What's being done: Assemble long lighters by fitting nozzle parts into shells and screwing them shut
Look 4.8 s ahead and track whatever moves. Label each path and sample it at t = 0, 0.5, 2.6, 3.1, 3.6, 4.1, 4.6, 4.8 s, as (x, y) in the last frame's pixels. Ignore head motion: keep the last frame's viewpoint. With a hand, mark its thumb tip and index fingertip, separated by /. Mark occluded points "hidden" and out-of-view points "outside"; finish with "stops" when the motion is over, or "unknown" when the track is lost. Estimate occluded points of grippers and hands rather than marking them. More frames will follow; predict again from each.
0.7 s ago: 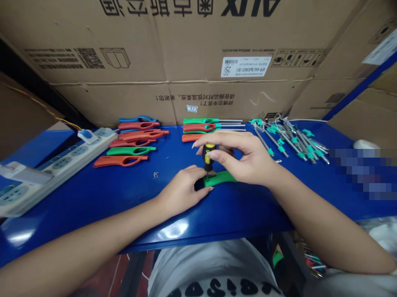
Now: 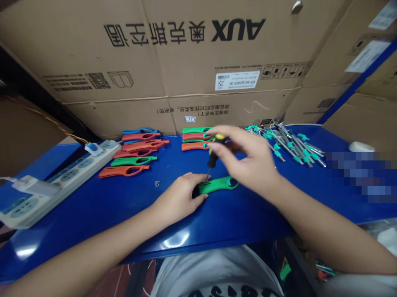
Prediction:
black and yellow screwdriver: (213, 154) (267, 124) (251, 138) (254, 142) (258, 147) stops
green long lighter: (218, 185) (222, 182) (203, 142) stops
red lighter shell half: hidden hidden (147, 145) (175, 151) (206, 176) (208, 175) stops
red lighter shell half: hidden hidden (147, 147) (175, 154) (207, 180) stops
left hand: (204, 194)/(212, 182) (203, 187)/(214, 178) (156, 151)/(154, 143) (178, 160)/(175, 153) (204, 186)/(206, 171) (202, 183)/(205, 169) stops
right hand: (212, 145)/(208, 135) (258, 123)/(257, 120) (245, 138)/(241, 132) (231, 152)/(225, 144) (222, 184)/(224, 179) (226, 180)/(229, 178) (229, 183)/(230, 179) (230, 183)/(231, 179)

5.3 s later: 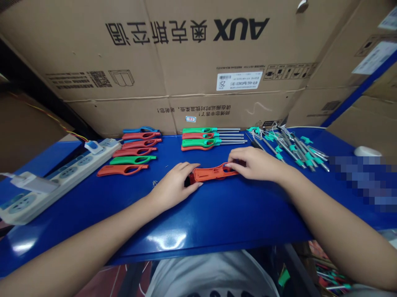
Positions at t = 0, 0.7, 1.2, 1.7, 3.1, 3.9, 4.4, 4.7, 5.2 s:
red lighter shell half: (212, 171) (212, 171) (204, 168) stops
red lighter shell half: (210, 177) (215, 190) (215, 188) (212, 186) (204, 183) stops
metal nozzle tube with wires: hidden hidden hidden (272, 136) (230, 164) (221, 166) (224, 173) (229, 179) (227, 178)
left hand: (200, 182)/(202, 167) (209, 191)/(211, 177) (207, 195)/(211, 188) (205, 192)/(206, 186) (203, 177)/(206, 161) (202, 182)/(204, 163) (199, 175)/(202, 169) (199, 177)/(202, 175) (198, 176)/(203, 172)
right hand: (228, 166)/(233, 169) (234, 163)/(246, 167) (263, 149)/(264, 149) (267, 136)/(267, 137) (227, 169)/(228, 168) (219, 170)/(219, 171) (225, 177)/(226, 176) (231, 182)/(230, 183) (229, 182)/(215, 179)

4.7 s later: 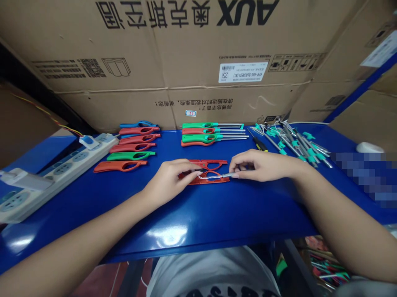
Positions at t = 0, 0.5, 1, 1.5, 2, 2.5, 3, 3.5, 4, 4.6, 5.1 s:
left hand: (201, 173)/(204, 171) (199, 173)/(205, 169) (199, 173)/(204, 169) (199, 172)/(202, 170) (202, 176)/(208, 174) (202, 175)/(204, 175) (200, 175)/(203, 177) (201, 176)/(204, 176) (200, 176)/(204, 177) (198, 180)/(200, 181) (194, 187)/(201, 175)
right hand: (233, 178)/(232, 179) (231, 178)/(216, 175) (231, 171)/(219, 169) (234, 174)/(222, 175) (234, 177)/(222, 179) (234, 182)/(235, 180) (235, 180)/(239, 179) (230, 176)/(237, 179) (229, 177)/(237, 178) (228, 177)/(238, 176) (228, 177)/(237, 175)

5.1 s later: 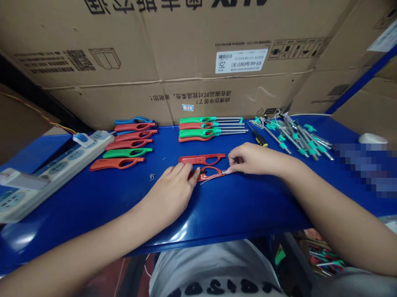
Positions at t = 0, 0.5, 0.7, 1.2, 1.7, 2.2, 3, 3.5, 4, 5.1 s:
left hand: (192, 183)/(199, 170) (196, 180)/(202, 167) (199, 182)/(204, 169) (200, 182)/(208, 172) (201, 182)/(207, 176) (197, 182)/(211, 173) (197, 182)/(210, 178) stops
right hand: (227, 172)/(235, 170) (223, 172)/(224, 167) (216, 170)/(217, 171) (215, 169)/(216, 173) (228, 170)/(236, 168) (223, 178)/(221, 174) (218, 173)/(217, 175) (218, 174)/(217, 176) (219, 174)/(219, 174) (217, 178)/(219, 176)

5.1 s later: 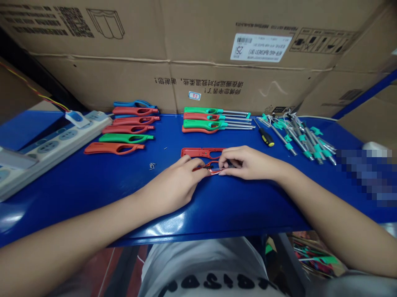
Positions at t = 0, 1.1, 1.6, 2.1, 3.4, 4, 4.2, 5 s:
left hand: (199, 177)/(213, 174) (198, 178)/(215, 173) (199, 178)/(215, 175) (197, 178)/(218, 173) (202, 174)/(214, 171) (205, 175)/(219, 170) (208, 174)/(218, 170) (203, 172)/(207, 173)
right hand: (221, 174)/(222, 172) (220, 170)/(223, 170) (222, 171)/(225, 171) (220, 171)/(224, 170) (235, 147)/(232, 143) (285, 137)/(291, 136) (284, 137)/(291, 134) (241, 155)/(237, 155)

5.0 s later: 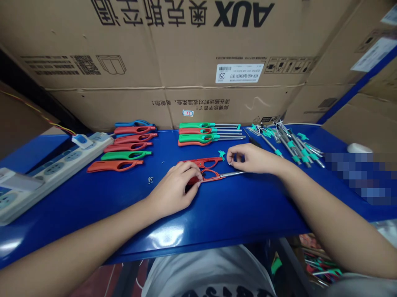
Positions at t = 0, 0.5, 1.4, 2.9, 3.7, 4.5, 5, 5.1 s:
red lighter shell half: (205, 177) (205, 178) (201, 178) (198, 181) (203, 181) stops
small green trigger piece: (222, 154) (222, 154) (224, 154) (204, 178) (206, 179) (205, 179) (207, 178) (209, 177)
left hand: (198, 183)/(202, 183) (205, 190)/(203, 189) (199, 184)/(201, 175) (201, 185)/(201, 177) (201, 186)/(206, 181) (194, 188)/(198, 183) (194, 187)/(203, 174) (195, 187)/(204, 174)
right hand: (233, 164)/(230, 164) (232, 159)/(226, 156) (231, 154)/(232, 156) (215, 179)/(216, 182) (214, 180)/(215, 182) (210, 180)/(214, 181) (210, 175)/(213, 176) (216, 163)/(216, 164)

